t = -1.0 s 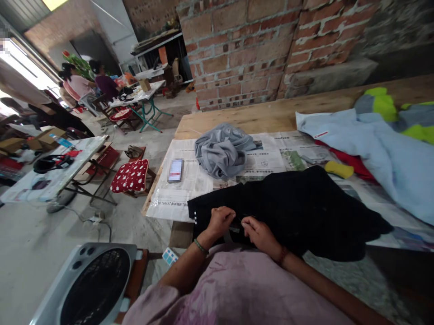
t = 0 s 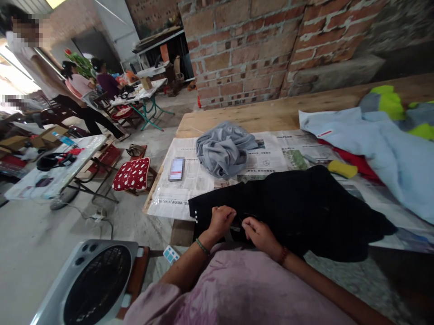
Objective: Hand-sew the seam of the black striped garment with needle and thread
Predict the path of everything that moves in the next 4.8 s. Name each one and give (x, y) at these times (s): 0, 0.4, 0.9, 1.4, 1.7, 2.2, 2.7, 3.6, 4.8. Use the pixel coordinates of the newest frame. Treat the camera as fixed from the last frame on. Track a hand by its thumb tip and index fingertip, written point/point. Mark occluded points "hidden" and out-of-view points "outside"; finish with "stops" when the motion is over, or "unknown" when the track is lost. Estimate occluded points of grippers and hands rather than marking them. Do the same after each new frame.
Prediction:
right hand: (244, 224)/(243, 230) (244, 220)/(244, 226) (243, 220)/(243, 225) (243, 221)/(243, 226) (243, 221)/(243, 225) (242, 218)/(241, 221) (242, 215)/(238, 217) (246, 218)/(242, 221) (245, 219)/(243, 221)

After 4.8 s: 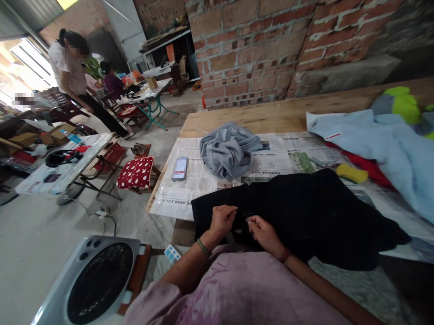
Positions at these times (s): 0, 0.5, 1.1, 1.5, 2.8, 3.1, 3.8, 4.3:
left hand: (234, 212)/(238, 210) (245, 221)/(247, 218) (241, 217)/(244, 217) (245, 219)/(247, 221) (240, 216)/(246, 212) (240, 217)/(243, 213) (243, 215)/(246, 214) (240, 213)/(244, 214)
right hand: (249, 221)/(246, 223) (250, 221)/(249, 226) (250, 223)/(250, 227) (250, 219)/(251, 226) (245, 208)/(249, 213) stops

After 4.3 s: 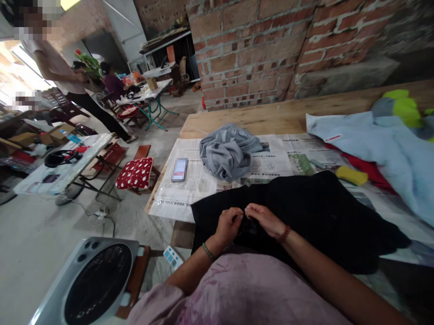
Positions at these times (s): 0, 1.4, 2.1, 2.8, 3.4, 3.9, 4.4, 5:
left hand: (239, 215)/(243, 216) (243, 221)/(247, 227) (242, 222)/(245, 223) (241, 222)/(244, 222) (242, 219)/(248, 222) (245, 223)/(250, 225) (246, 220)/(249, 223) (241, 219)/(247, 221)

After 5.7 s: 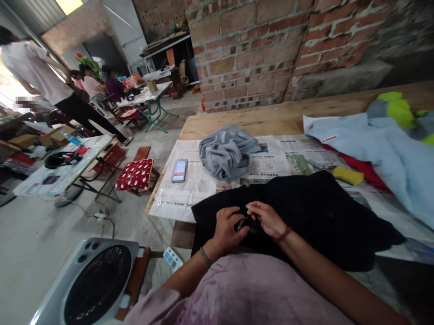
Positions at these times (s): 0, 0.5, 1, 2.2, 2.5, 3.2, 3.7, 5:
left hand: (245, 226)/(246, 218) (232, 221)/(240, 210) (246, 227)/(245, 219) (244, 225)/(249, 223) (244, 224)/(248, 223) (240, 222)/(243, 222) (244, 222)/(248, 223) (245, 229)/(247, 229)

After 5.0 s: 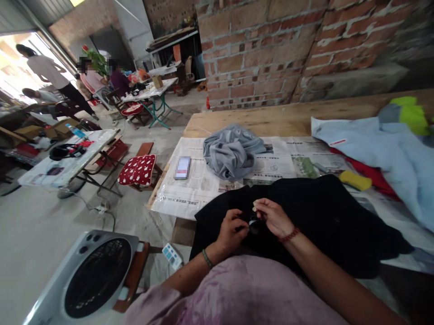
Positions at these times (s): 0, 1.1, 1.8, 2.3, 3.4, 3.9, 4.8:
sewing needle with thread: (254, 209) (255, 187) (257, 167) (252, 189) (261, 210) stops
left hand: (248, 229)/(251, 229) (245, 225)/(246, 225) (244, 220)/(243, 220) (245, 220)/(244, 220) (197, 200)/(203, 196) (256, 223)/(251, 206) (207, 204)/(213, 201)
right hand: (254, 203)/(258, 205) (257, 190)/(257, 188) (263, 176)/(256, 175) (263, 195)/(251, 195) (264, 217)/(263, 220) (265, 217)/(263, 220) (264, 223)/(261, 225)

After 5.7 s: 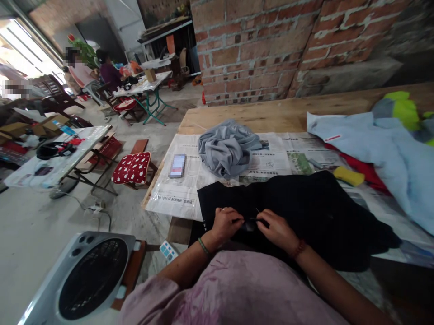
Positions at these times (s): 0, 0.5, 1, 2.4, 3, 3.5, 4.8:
sewing needle with thread: (258, 210) (257, 211) (253, 205) (247, 208) (244, 213) (245, 214) (242, 218)
right hand: (260, 220)/(257, 222) (259, 220)/(257, 223) (253, 221)/(249, 214) (254, 209)/(245, 207) (251, 211)/(246, 216) (252, 213)/(247, 219) (249, 215)/(245, 219)

